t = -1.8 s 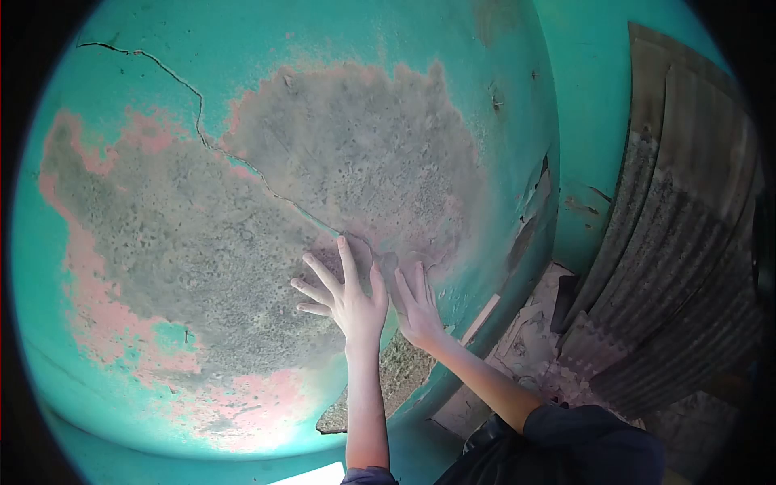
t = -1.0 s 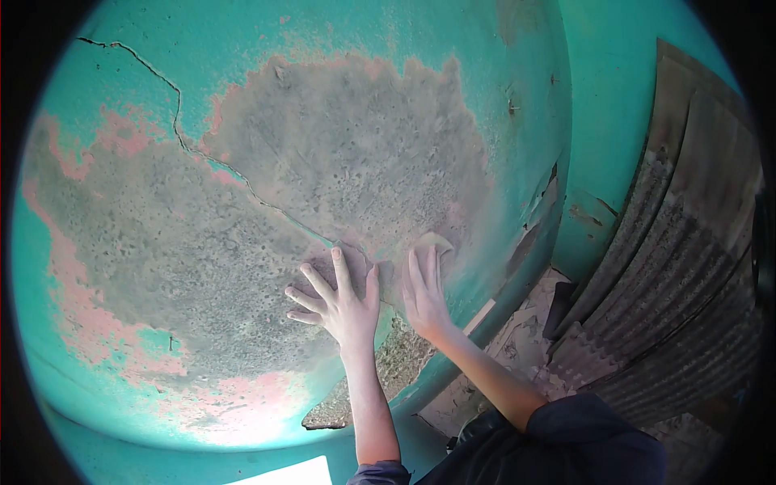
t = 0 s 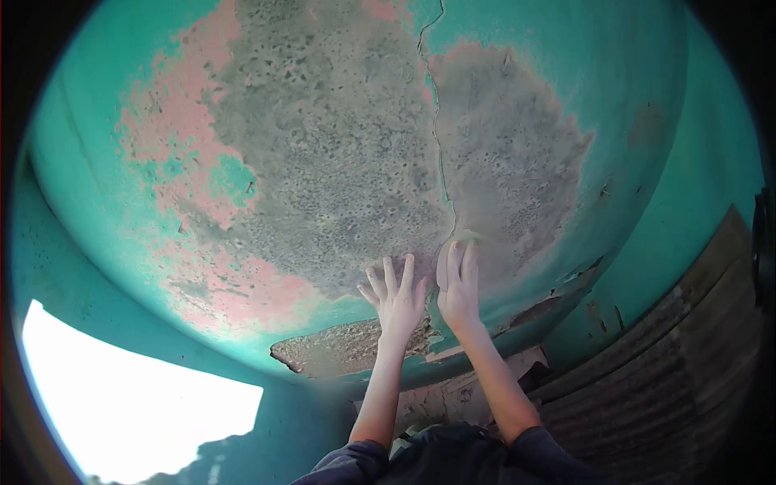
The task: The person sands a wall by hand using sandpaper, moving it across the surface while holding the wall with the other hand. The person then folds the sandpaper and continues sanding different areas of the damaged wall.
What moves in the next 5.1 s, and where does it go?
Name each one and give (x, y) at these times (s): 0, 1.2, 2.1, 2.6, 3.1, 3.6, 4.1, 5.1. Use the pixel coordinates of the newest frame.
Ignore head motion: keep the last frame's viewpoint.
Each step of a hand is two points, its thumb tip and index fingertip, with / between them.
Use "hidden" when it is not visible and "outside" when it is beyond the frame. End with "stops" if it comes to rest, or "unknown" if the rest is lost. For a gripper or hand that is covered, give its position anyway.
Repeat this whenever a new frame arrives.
pale green sandpaper sheet: (458, 252) (397, 269) (395, 299) (394, 299) (389, 307) (400, 312) (400, 304) (411, 291)
left hand: (425, 285)/(406, 257) (305, 322)/(275, 298) (334, 304)/(278, 277) (333, 305)/(274, 280) (353, 303)/(294, 269) stops
right hand: (444, 277)/(454, 243) (382, 293)/(385, 259) (376, 314)/(388, 289) (367, 313)/(389, 289) (366, 323)/(382, 296) (381, 330)/(390, 303) (377, 322)/(389, 293) (388, 309)/(398, 278)

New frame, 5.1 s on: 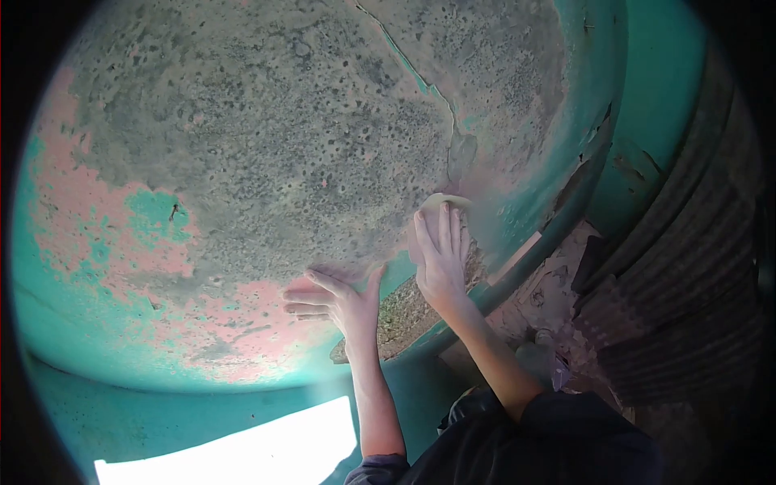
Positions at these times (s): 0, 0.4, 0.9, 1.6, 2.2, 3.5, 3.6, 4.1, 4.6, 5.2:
pale green sandpaper sheet: (440, 222) (438, 209) (403, 218) (380, 239) (364, 201) (214, 250) (232, 249) (195, 247) (207, 267) (119, 258)
left hand: (381, 269)/(302, 274) (380, 270)/(303, 273) (380, 268)/(312, 263) (412, 307)/(370, 290) (386, 297)/(337, 288) (221, 293)/(185, 285) stops
right hand: (425, 256)/(418, 215) (421, 243)/(420, 200) (385, 250)/(382, 207) (386, 270)/(354, 244) (379, 238)/(336, 206) (247, 287)/(194, 272) (256, 279)/(204, 263) (229, 282)/(179, 264) (233, 290)/(185, 285) (150, 282)/(105, 269)

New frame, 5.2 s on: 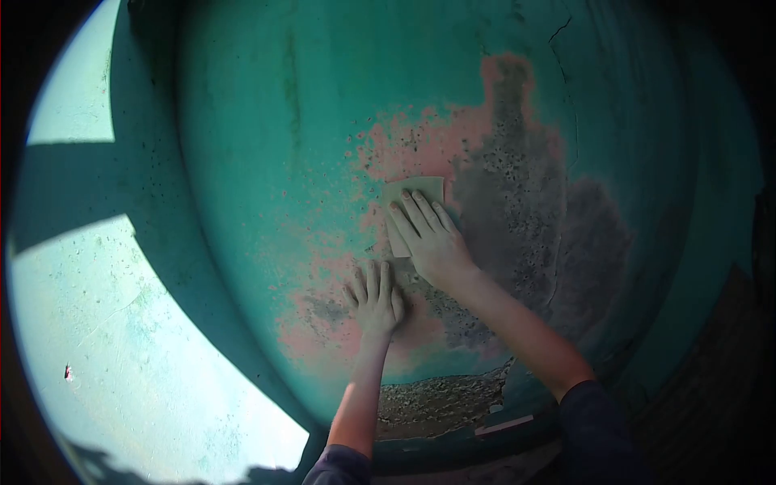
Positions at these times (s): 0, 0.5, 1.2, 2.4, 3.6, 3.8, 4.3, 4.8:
pale green sandpaper sheet: (415, 215) (405, 215) (489, 149) (534, 212) (560, 153) (558, 124) (550, 119) (552, 139)
left hand: (392, 287)/(383, 262) (393, 287)/(383, 262) (399, 289)/(384, 260) (448, 218)/(430, 185) unknown
right hand: (410, 241)/(398, 205) (404, 244)/(385, 207) (477, 189)/(466, 151) (533, 234)/(520, 203) (549, 176)/(548, 140) (544, 152)/(541, 116) (536, 149)/(534, 114) (543, 167)/(538, 131)

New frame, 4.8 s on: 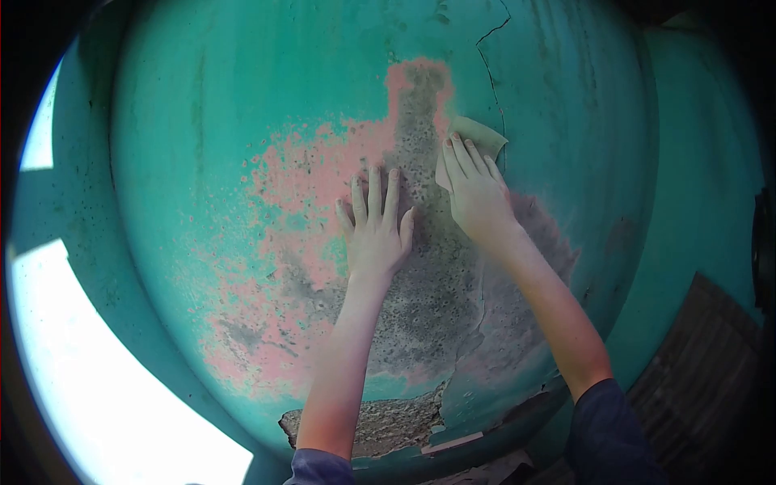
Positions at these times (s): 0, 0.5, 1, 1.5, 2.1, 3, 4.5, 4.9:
pale green sandpaper sheet: (469, 152) (475, 169) (473, 165) (471, 140) (475, 155) (495, 175) (495, 185) (496, 177)
right hand: (458, 184)/(451, 143) (465, 195)/(457, 155) (462, 191)/(454, 151) (464, 171)/(452, 131) (468, 180)/(455, 140) (478, 204)/(478, 163) (483, 211)/(478, 171) (486, 203)/(479, 163)

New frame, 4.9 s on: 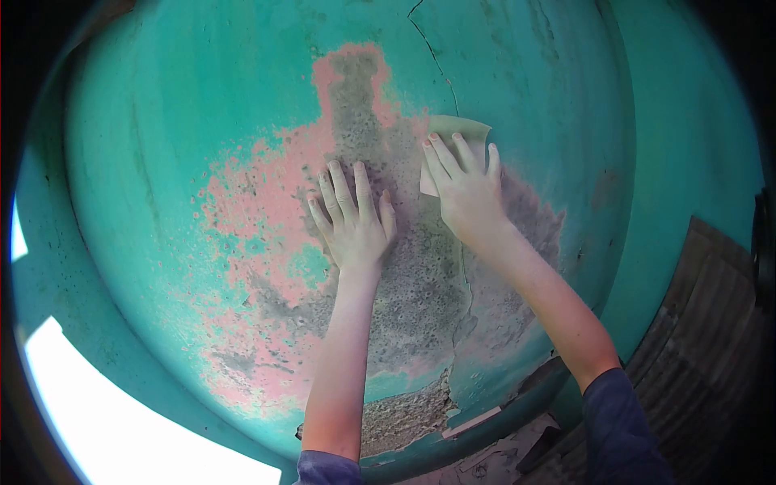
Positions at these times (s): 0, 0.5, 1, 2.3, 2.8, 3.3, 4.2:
pale green sandpaper sheet: (453, 155) (451, 154) (460, 175) (466, 157) (457, 153) (461, 161) (451, 160)
left hand: (381, 196)/(357, 164) (380, 196)/(356, 163) (382, 197)/(357, 165) (401, 213)/(363, 177) (401, 219)/(363, 183) unknown
right hand: (448, 184)/(431, 144) (451, 189)/(430, 149) (460, 204)/(441, 164) (460, 187)/(444, 147) (453, 185)/(435, 149) (455, 189)/(436, 154) (447, 188)/(426, 151)

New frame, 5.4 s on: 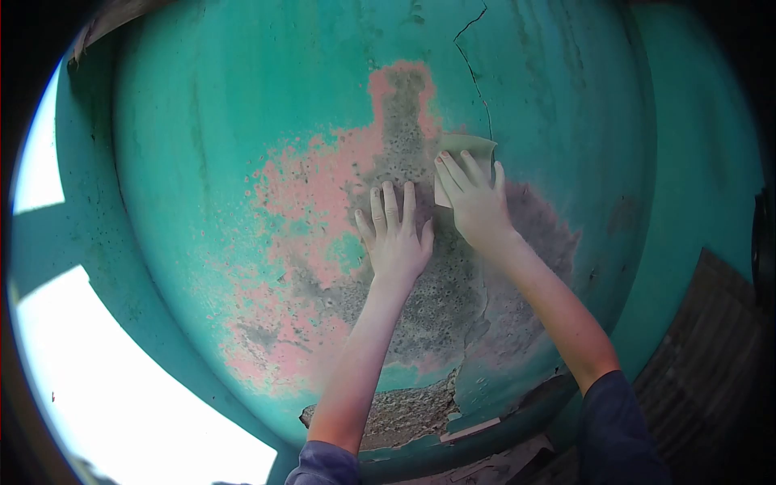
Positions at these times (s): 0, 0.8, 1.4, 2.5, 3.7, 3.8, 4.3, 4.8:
pale green sandpaper sheet: (464, 171) (452, 133) (456, 140) (455, 135) (464, 165) (470, 167) (484, 172) (469, 137)
left hand: (427, 224)/(407, 184) (429, 200)/(399, 150) unknown
right hand: (459, 194)/(443, 160) (451, 164)/(431, 128) (452, 167)/(435, 134) (446, 166)/(432, 134) (462, 192)/(445, 160) (467, 191)/(450, 159) (477, 198)/(463, 167) (465, 167)/(451, 134)

